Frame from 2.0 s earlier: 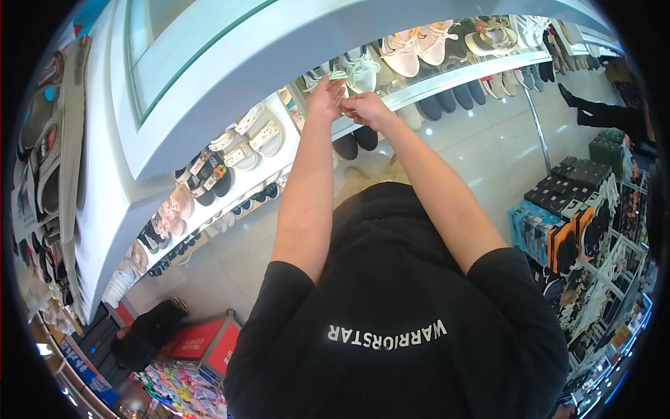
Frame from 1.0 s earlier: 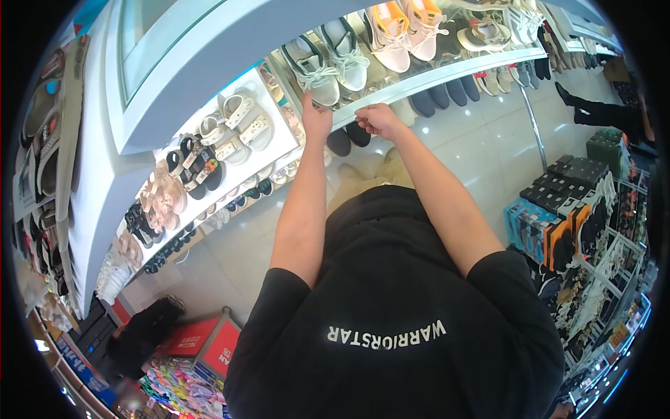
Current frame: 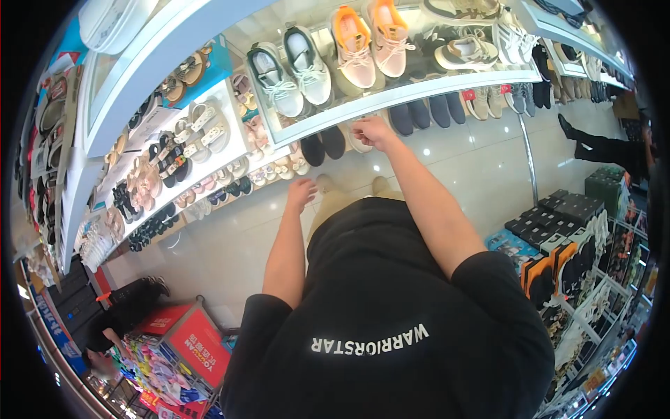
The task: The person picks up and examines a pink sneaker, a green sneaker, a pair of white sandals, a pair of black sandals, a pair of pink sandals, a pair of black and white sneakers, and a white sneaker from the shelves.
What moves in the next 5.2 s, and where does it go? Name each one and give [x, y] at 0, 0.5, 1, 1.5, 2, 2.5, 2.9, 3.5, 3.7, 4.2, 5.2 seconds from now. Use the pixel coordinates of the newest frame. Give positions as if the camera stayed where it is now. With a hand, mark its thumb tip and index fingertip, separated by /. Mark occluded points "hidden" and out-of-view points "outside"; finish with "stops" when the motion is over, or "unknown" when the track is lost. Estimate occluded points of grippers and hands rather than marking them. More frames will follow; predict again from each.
pair of white sandals: [201, 131] [201, 131] [201, 131] [195, 137] [215, 154] [195, 222] [201, 228] [205, 224] [206, 219] [210, 230] [227, 228]
left hand: [312, 181]/[312, 179] [321, 252]/[319, 250] [278, 220]/[276, 214] [185, 192]/[179, 179] [190, 196]/[204, 188] [162, 253]/[158, 231] [175, 255]/[171, 245] [175, 249]/[175, 237] [175, 245]/[174, 230] [179, 256]/[178, 239] [198, 252]/[200, 236]
right hand: [351, 124]/[351, 127] [354, 128]/[355, 132] [323, 118]/[322, 119] [197, 159]/[190, 145] [209, 180]/[211, 165] [185, 192]/[177, 195] [192, 198]/[187, 207] [193, 202]/[188, 205] [196, 194]/[188, 198] [198, 208]/[193, 209] [216, 211]/[215, 209]

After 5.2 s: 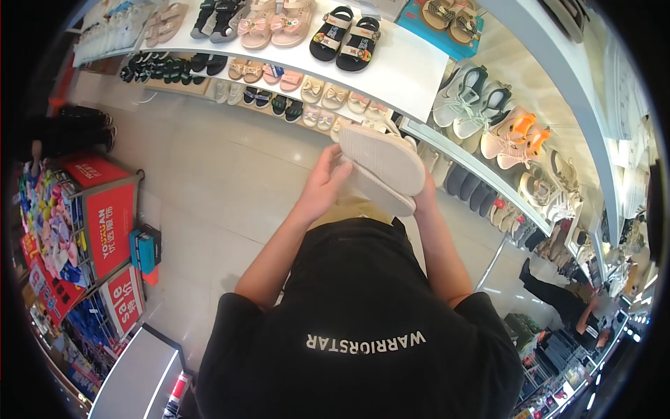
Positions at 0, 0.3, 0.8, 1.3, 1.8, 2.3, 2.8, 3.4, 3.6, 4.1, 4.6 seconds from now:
pair of white sandals: [380, 168] [408, 84] [410, 63] stops
pair of black sandals with cream straps: [344, 39] [344, 39] [344, 39] [344, 39] [339, 42] [265, 100] [204, 104] [209, 110] [224, 111] [270, 82] [340, 37]
left hand: [345, 164]/[348, 147] [367, 189]/[374, 172] [344, 177]/[363, 174] [281, 136]/[305, 142] [202, 107]/[224, 117] [190, 89]/[213, 87] [159, 101]/[194, 86] [181, 130]/[200, 99] [189, 149]/[211, 107] [188, 152]/[216, 113] [199, 138]/[232, 108]
right hand: [417, 156]/[399, 145] [407, 102]/[410, 89] [399, 80]/[409, 69] [339, 60]/[355, 44] [308, 52]/[329, 47] [278, 85]/[273, 64] [203, 127]/[210, 114] [204, 134]/[210, 124] [218, 134]/[226, 126] [254, 100]/[265, 93] [324, 51]/[337, 46]

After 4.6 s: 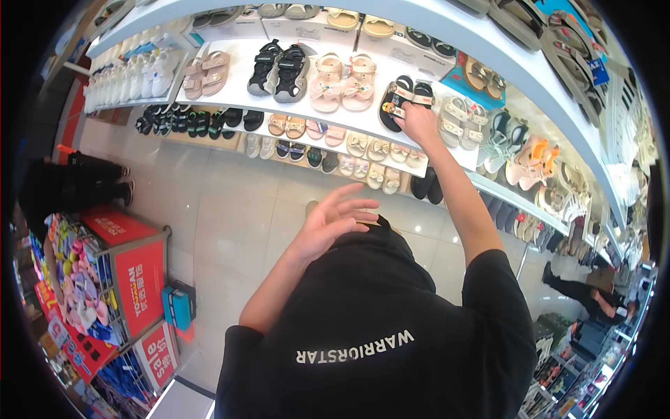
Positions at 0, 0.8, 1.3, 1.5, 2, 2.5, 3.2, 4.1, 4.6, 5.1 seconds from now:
pair of pink bow sandals: [342, 83] [342, 83] [339, 80] [337, 91] [307, 135] [233, 173] [224, 173] [224, 178] stops
left hand: [353, 219]/[361, 185] [311, 212]/[325, 192] [208, 197]/[229, 181] [200, 196]/[222, 182] [201, 183]/[218, 171] [188, 157]/[195, 150] [179, 159]/[186, 154] [180, 163]/[190, 157] stops
right hand: [397, 118]/[406, 112] [397, 116]/[407, 106] [314, 99]/[330, 82] [319, 104]/[328, 93] [290, 129]/[295, 118] [240, 153]/[227, 149] [231, 153]/[216, 151] [224, 159]/[214, 156] [225, 160]/[218, 157] [228, 162]/[222, 158]

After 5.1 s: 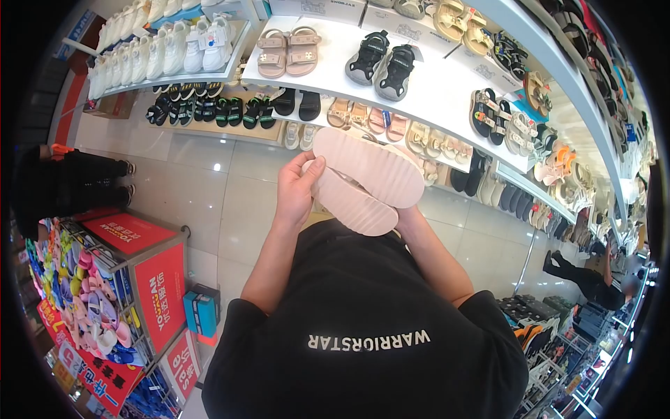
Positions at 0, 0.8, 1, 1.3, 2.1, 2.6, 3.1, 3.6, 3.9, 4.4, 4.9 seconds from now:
pair of pink bow sandals: [365, 179] [369, 183] [371, 184] [385, 174] [442, 88] stops
left hand: [319, 159]/[327, 152] [323, 162]/[331, 158] [326, 162]/[335, 157] [350, 165]/[350, 150] [371, 192]/[381, 184] [369, 185]/[378, 179] [360, 179]/[368, 173] [349, 178]/[358, 172] [348, 176]/[357, 172] [366, 164]/[373, 160] [368, 166]/[373, 159]
right hand: [388, 161]/[365, 154] [394, 165]/[369, 155] [394, 171]/[378, 154] [399, 169]/[393, 153] [439, 98]/[444, 92] [432, 97]/[442, 94] [433, 98]/[444, 87] [431, 101]/[438, 86] [430, 100]/[439, 86] [440, 85]/[446, 77] [365, 55]/[384, 46]

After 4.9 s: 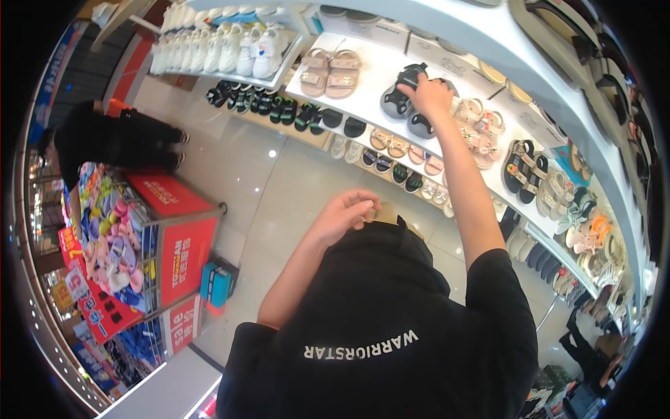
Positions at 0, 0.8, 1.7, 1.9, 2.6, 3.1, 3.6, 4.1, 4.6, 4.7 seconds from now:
pair of black and grey sneaker sandals: [417, 101] [282, 161] [248, 176] [259, 168] [322, 170] [324, 177] [315, 176] [294, 165] [288, 160] [287, 159]
left hand: [368, 204]/[377, 197] [238, 147]/[277, 145] [216, 163]/[247, 160] [226, 154]/[257, 152] [288, 139]/[316, 139] [291, 145]/[319, 150] [276, 140]/[309, 147] [258, 133]/[287, 137] [256, 129]/[282, 131] [256, 129]/[282, 131]
right hand: [399, 88]/[421, 81] [267, 164]/[285, 146] [239, 180]/[227, 162] [252, 174]/[240, 156] [333, 190]/[337, 169] [341, 194]/[349, 173] [330, 195]/[336, 173] [303, 182]/[305, 156] [292, 177]/[294, 151] [292, 177]/[294, 150]

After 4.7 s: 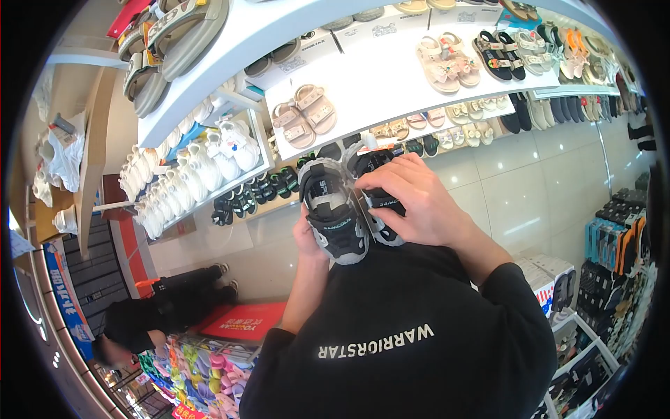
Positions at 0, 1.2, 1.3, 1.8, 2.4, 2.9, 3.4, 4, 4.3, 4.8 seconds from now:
pair of black and grey sneaker sandals: [352, 204] [360, 194] [375, 172] [389, 150] [374, 80] stops
left hand: [298, 204]/[323, 187] [296, 219]/[340, 193] [287, 225]/[338, 189] [303, 219]/[353, 178] [310, 213]/[350, 181] [326, 202]/[361, 181] [347, 186]/[377, 172] [359, 184]/[388, 172] [329, 193]/[361, 179] [271, 200]/[299, 189]
right hand: [380, 210]/[368, 186] [363, 187]/[365, 175] [380, 150]/[370, 151] [395, 123]/[384, 125] [358, 86]/[368, 71] [359, 84]/[364, 66] [370, 89]/[377, 51] [351, 104]/[386, 60] [351, 100]/[384, 59] [301, 116]/[302, 92]

